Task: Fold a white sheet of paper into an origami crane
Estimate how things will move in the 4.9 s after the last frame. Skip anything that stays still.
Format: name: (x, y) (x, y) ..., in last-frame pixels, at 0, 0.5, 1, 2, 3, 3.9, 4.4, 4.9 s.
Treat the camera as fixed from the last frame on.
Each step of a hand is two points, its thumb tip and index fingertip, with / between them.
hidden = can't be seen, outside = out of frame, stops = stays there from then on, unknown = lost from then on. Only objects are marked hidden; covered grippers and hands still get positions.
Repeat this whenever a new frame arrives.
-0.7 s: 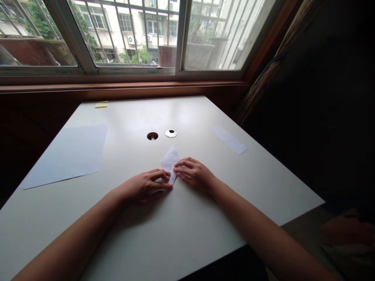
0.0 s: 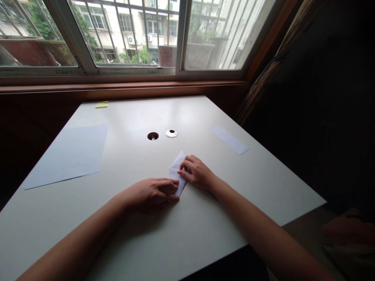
folded white origami paper: (178, 171) (177, 170) (179, 168) (181, 167) (182, 164) (182, 173) (180, 174) (179, 177)
left hand: (166, 203)/(180, 202) (167, 201)/(179, 201) (167, 195)/(178, 192) (166, 191)/(177, 188) (163, 180)/(172, 174) (166, 183)/(175, 177) (164, 178)/(171, 171) (164, 180)/(172, 172)
right hand: (179, 173)/(182, 171) (180, 173)/(180, 171) (182, 166)/(183, 168) (184, 164)/(186, 166) (191, 162)/(182, 155) (184, 170)/(178, 168) (182, 170)/(180, 172) (181, 174)/(181, 175)

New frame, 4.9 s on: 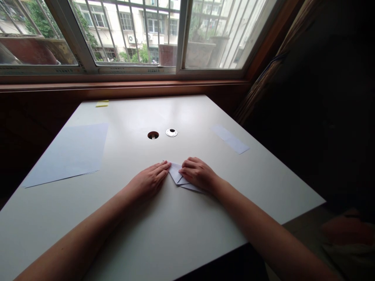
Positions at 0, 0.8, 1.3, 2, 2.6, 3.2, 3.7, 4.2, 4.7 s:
folded white origami paper: (179, 176) (180, 182) (181, 183) (181, 185) (182, 184) (182, 185) (182, 184) (182, 185) (180, 179)
left hand: (164, 179)/(172, 171) (167, 181)/(174, 175) (166, 181)/(171, 177) (165, 181)/(171, 178) (165, 182)/(172, 178) (165, 182)/(172, 178) (165, 182)/(171, 178) (166, 182)/(173, 178) (168, 186)/(178, 179)
right hand: (181, 173)/(181, 174) (180, 180)/(176, 178) (182, 179)/(178, 180) (183, 181)/(178, 182) (183, 175)/(178, 173) (181, 176)/(174, 171) (185, 177)/(183, 177) (194, 179)/(188, 176) (183, 185)/(178, 171)

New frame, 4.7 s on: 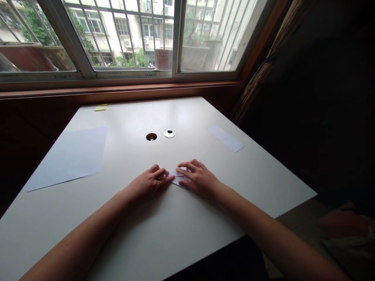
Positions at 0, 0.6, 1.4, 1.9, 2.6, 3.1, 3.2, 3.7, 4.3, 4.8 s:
left hand: (166, 185)/(176, 178) (165, 182)/(175, 177) (162, 190)/(162, 195) (159, 190)/(170, 187) (159, 191)/(169, 192) (166, 194)/(179, 190) (167, 192)/(179, 188) (170, 195)/(182, 192) (171, 192)/(182, 184) (169, 194)/(183, 188)
right hand: (181, 183)/(176, 170) (184, 175)/(173, 172) (185, 174)/(174, 173) (188, 174)/(177, 172) (188, 173)/(177, 172) (188, 171)/(180, 169) (190, 169)/(183, 167) (186, 174)/(187, 173) (186, 174)/(186, 170) (186, 174)/(187, 174)

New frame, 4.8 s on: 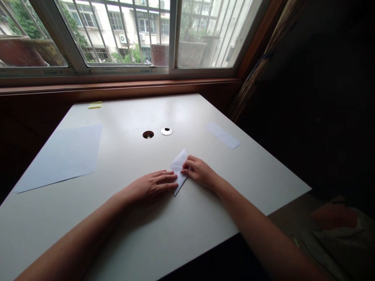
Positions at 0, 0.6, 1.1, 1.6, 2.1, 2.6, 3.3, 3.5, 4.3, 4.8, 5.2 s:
left hand: (166, 191)/(179, 185) (165, 196)/(178, 194) (168, 198)/(182, 195) (169, 197)/(181, 190) (170, 197)/(182, 190) (171, 196)/(182, 189) (167, 195)/(179, 192) (166, 194)/(179, 189) (167, 195)/(181, 190) (168, 195)/(182, 192) (168, 192)/(180, 187)

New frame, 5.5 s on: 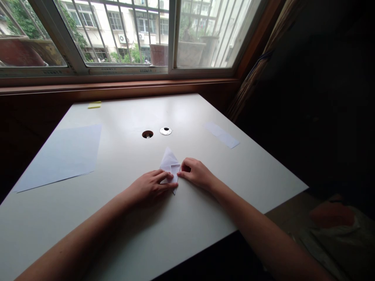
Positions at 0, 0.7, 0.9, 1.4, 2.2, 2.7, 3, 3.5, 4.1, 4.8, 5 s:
left hand: (167, 191)/(179, 186) (167, 191)/(179, 186) (167, 189)/(178, 183) (168, 191)/(178, 185) (163, 192)/(176, 190) (165, 193)/(177, 191) (167, 193)/(177, 191) (161, 180)/(170, 174) (163, 178)/(167, 168) (160, 175)/(165, 162) (160, 175)/(165, 163)
right hand: (179, 173)/(184, 173) (183, 161)/(187, 162) (183, 160)/(185, 160) (176, 170)/(177, 167) (177, 170)/(178, 167) (177, 170)/(178, 167) (177, 170)/(177, 167) (177, 170)/(174, 164) (178, 170)/(171, 164) (176, 173)/(171, 164) (175, 173)/(170, 164)

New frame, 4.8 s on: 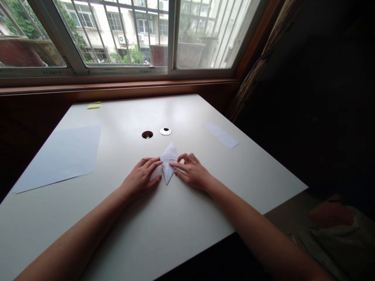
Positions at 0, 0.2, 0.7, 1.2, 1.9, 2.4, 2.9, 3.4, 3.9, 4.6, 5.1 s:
left hand: (160, 176)/(165, 163) (160, 176)/(164, 164) (161, 176)/(167, 166) (162, 180)/(168, 169) (164, 182)/(171, 168) (161, 179)/(170, 170) (160, 176)/(168, 166) (159, 178)/(169, 172) (164, 183)/(171, 173) (157, 181)/(173, 176) (160, 176)/(168, 174)

